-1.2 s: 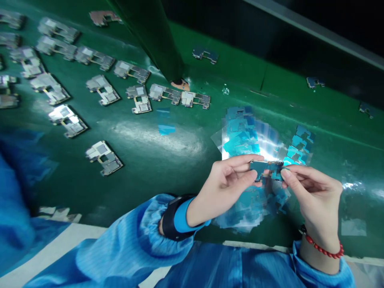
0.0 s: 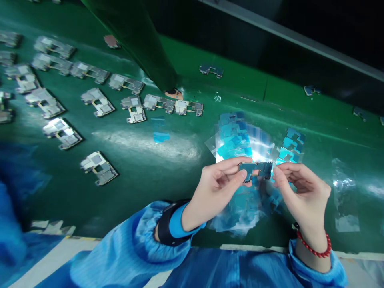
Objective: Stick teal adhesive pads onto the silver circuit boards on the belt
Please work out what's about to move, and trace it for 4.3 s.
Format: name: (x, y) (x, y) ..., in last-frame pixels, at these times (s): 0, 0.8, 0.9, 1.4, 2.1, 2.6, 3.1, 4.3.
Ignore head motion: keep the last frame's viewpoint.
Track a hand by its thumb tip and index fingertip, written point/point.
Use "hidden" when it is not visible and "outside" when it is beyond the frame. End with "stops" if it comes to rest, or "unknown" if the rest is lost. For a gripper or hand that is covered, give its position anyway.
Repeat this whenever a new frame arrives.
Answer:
circuit board with teal pad: (256, 170) (256, 171) (256, 172) (280, 166) (274, 93) hidden hidden (322, 109)
circuit board with teal pad: (211, 71) (211, 71) (211, 71) (211, 71) (211, 71) (233, 70) hidden (289, 95)
left hand: (252, 172)/(257, 162) (251, 170)/(254, 163) (250, 170)/(253, 166) (238, 156)/(246, 153) (222, 150)/(232, 147) (220, 146)/(230, 147) (226, 148)/(231, 150) (226, 148)/(221, 123)
right hand: (274, 171)/(276, 170) (266, 173)/(268, 168) (265, 172)/(267, 167) (288, 166)/(287, 160) (261, 91)/(266, 86) (245, 86)/(246, 79) (278, 165)/(233, 142) (254, 154)/(260, 139)

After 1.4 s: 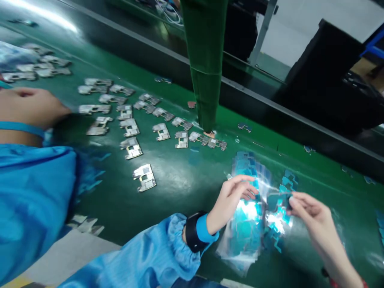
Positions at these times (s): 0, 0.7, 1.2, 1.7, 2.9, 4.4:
circuit board with teal pad: (280, 202) (274, 142) hidden hidden (318, 160) (318, 160)
circuit board with teal pad: (244, 127) (244, 127) (254, 132) (277, 177) (285, 145) (285, 145)
left hand: (252, 183)/(256, 182) (240, 177)/(246, 176) (239, 174)/(245, 176) (242, 177)/(245, 178) (239, 177)/(238, 158) (248, 180)/(249, 173)
right hand: (286, 196)/(285, 193) (265, 140)/(268, 137) (256, 137)/(256, 132) (280, 184)/(259, 169) (259, 186)/(264, 175) (281, 169)/(278, 162)

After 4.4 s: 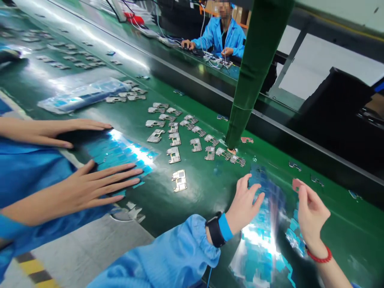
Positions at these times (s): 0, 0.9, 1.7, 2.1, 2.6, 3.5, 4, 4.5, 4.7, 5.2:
silver circuit board with copper patch: (247, 140) (247, 140) (258, 144) (258, 141) (304, 167) (289, 184) (275, 182) (270, 191) (266, 179) (264, 189)
teal adhesive pad: hidden hidden (287, 141) (302, 150) (317, 167) (304, 207) (294, 212) (286, 216) (294, 210) (304, 216)
left hand: (265, 196)/(266, 189) (253, 180)/(254, 172) (261, 144)/(259, 140) (257, 140)/(254, 138) (291, 164)/(289, 170) (278, 194)/(271, 187) (277, 203)/(268, 192) (271, 199)/(268, 189) (262, 185)/(265, 179) (266, 186)/(270, 187)
right hand: (297, 190)/(294, 183) (268, 141)/(269, 144) (294, 145)/(292, 147) (308, 156)/(306, 156) (327, 176)/(322, 178) (309, 217)/(304, 217) unknown

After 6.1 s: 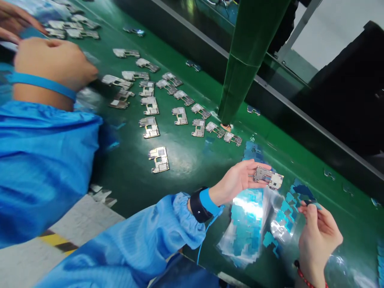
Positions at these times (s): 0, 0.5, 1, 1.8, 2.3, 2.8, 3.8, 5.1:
silver circuit board with copper patch: (268, 178) (232, 145) (210, 133) (208, 140) (188, 125) (188, 118) (187, 119) (216, 151)
teal adhesive pad: (306, 194) (300, 192) (294, 190) (290, 190) (283, 189) stops
left hand: (256, 161)/(271, 169) (243, 145)/(241, 141) (222, 127)/(219, 123) (208, 126)/(233, 121) (188, 113)/(200, 109) (163, 110)/(192, 98) (165, 108)/(195, 99) (224, 145)/(223, 145)

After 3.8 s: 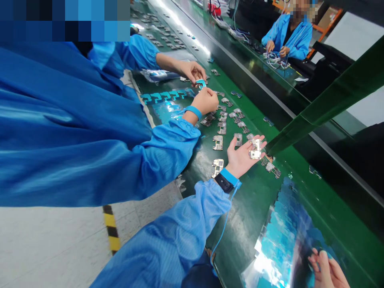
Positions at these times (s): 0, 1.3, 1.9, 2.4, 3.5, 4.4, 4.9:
silver circuit board with copper patch: (256, 149) (259, 176) (264, 179) (256, 186) (257, 187) stops
teal adhesive pad: (318, 242) (321, 245) (322, 247) (323, 246) (319, 243) (327, 248) (328, 248)
left hand: (238, 136)/(258, 134) (266, 173)/(264, 172) (264, 181)/(270, 184) (261, 198)/(266, 183) (260, 195)/(262, 187) (271, 165)/(267, 165) (268, 179)/(267, 175)
right hand: (317, 254)/(323, 258) (320, 255)/(325, 260) (323, 256)/(324, 259) (324, 257)/(326, 261) (323, 256)/(324, 258) (330, 260)/(330, 264) (330, 261)/(332, 264)

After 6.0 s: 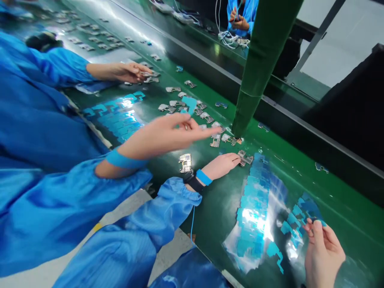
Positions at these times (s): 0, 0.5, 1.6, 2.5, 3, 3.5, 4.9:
silver circuit board with copper patch: (243, 170) (243, 170) hidden (256, 167) (273, 214) (274, 223) (271, 227)
silver circuit board: (245, 158) hidden hidden (291, 162) stops
teal adhesive pad: (311, 210) (308, 211) (307, 213) (303, 212) (291, 210) (273, 209) (268, 209)
left hand: (237, 164)/(241, 164) (271, 156)/(270, 151) unknown
right hand: (313, 223)/(316, 224) (312, 224)/(310, 224) (309, 224)/(310, 226) (307, 222)/(312, 221) (296, 220)/(297, 221) (285, 218)/(286, 217) (278, 216)/(280, 213)

